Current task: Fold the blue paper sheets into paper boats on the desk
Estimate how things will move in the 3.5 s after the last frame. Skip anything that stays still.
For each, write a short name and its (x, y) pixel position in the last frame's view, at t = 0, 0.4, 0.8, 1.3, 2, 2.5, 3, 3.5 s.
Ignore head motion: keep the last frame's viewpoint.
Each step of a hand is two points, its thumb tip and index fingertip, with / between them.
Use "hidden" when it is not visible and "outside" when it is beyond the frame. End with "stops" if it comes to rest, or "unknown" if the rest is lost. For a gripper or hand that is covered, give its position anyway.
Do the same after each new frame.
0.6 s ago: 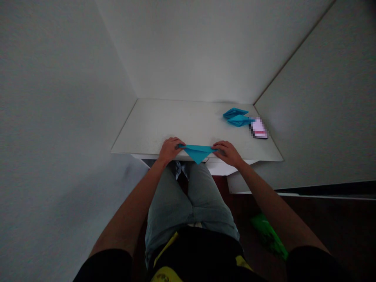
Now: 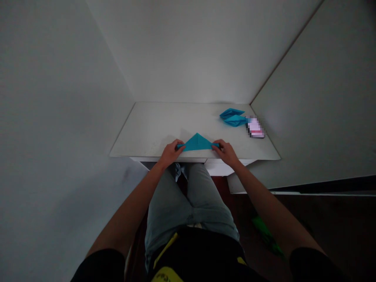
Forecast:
left hand: (185, 147)/(184, 146) (187, 147)/(185, 143) (186, 144)/(184, 142) (186, 145)/(185, 140) (185, 145)/(185, 140) (185, 145)/(185, 139) (184, 142)/(182, 143) (188, 149)/(186, 137)
right hand: (212, 147)/(212, 146) (211, 142)/(209, 139) (208, 143)/(208, 139) (208, 142)/(208, 139) (209, 141)/(209, 140) (210, 140)/(209, 140) (205, 144)/(208, 139) (195, 142)/(201, 130)

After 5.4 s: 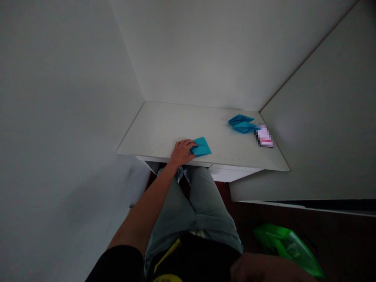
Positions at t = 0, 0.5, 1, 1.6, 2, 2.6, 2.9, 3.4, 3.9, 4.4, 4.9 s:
left hand: (194, 154)/(198, 147) (194, 153)/(197, 147) (194, 153)/(198, 147) (194, 155)/(200, 151) (195, 158)/(197, 156) (197, 162)/(196, 154) (197, 162)/(198, 159) (196, 161)/(195, 158) (196, 162)/(196, 156) (196, 155)/(195, 155) (196, 147)/(194, 146)

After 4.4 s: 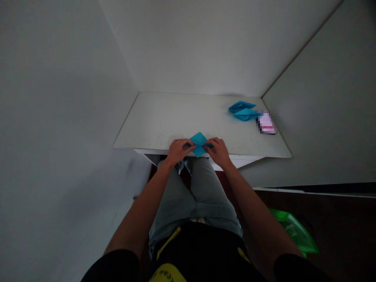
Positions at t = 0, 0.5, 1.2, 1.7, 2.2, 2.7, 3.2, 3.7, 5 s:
blue paper being folded into a boat: (199, 144) (199, 143) (198, 143) (201, 139) (207, 139) (202, 134) (205, 135) (203, 134) (204, 127)
left hand: (195, 146)/(194, 146) (195, 138)/(193, 137) (195, 149)/(197, 138) (195, 141)/(194, 141) (205, 144)/(204, 140) (203, 141)/(202, 130) (206, 141)/(204, 132) (200, 137)/(201, 128) (193, 125)/(190, 130)
right hand: (205, 146)/(203, 144) (210, 143)/(209, 141) (202, 155)/(202, 141) (211, 139)/(209, 138) (216, 132)/(215, 131) (199, 135)/(202, 127) (204, 135)/(202, 129) (209, 133)/(205, 124) (218, 126)/(218, 130)

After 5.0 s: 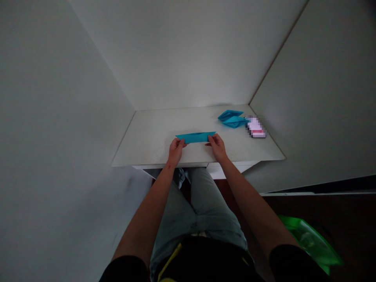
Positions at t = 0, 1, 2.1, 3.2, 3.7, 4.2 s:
blue paper being folded into a boat: (196, 138) (196, 140) (234, 129) (197, 120) stops
left hand: (185, 137)/(183, 142) (176, 136)/(182, 138) (189, 140)/(189, 143) (194, 128)/(186, 119) (191, 120)/(194, 114) (190, 122)/(193, 114)
right hand: (208, 136)/(210, 140) (209, 138)/(208, 133) (238, 137)/(236, 135) (195, 126)/(197, 122) (198, 116)/(201, 119) (196, 114)/(199, 116)

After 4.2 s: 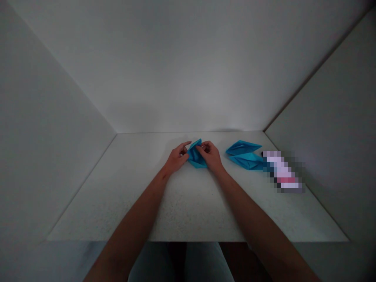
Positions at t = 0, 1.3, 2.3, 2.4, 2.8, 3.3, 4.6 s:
blue paper being folded into a boat: (197, 154) (192, 148) (185, 146) (185, 149) (194, 149) (196, 151) hidden
left hand: (187, 155)/(191, 143) (193, 152)/(190, 139) (174, 139)/(179, 140) (173, 139)/(180, 145) (187, 147)/(191, 138) (188, 149)/(192, 142) (139, 151)/(132, 145)
right hand: (196, 146)/(200, 147) (202, 144)/(203, 149) (196, 150)/(193, 145) (197, 149)/(194, 145) (192, 149)/(197, 144) (202, 145)/(202, 149) (205, 140)/(206, 141)

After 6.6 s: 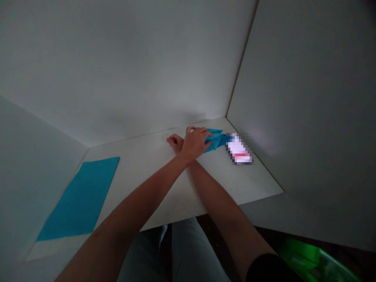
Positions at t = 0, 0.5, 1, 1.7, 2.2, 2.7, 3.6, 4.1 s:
blue paper boat: (216, 141) (149, 145) (162, 148) stops
left hand: (209, 140)/(210, 138) (152, 143)/(142, 142) (162, 148)/(155, 141) (156, 145)/(154, 142) (160, 146)/(155, 142) (160, 148)/(159, 143) (163, 149)/(162, 143) (156, 145)/(153, 135)
right hand: (170, 141)/(169, 141) (165, 139)/(169, 143) (165, 141)/(169, 141) (164, 142)/(170, 140) (163, 143)/(167, 144) (164, 144)/(166, 140) (164, 146)/(168, 146) (162, 147)/(163, 149)

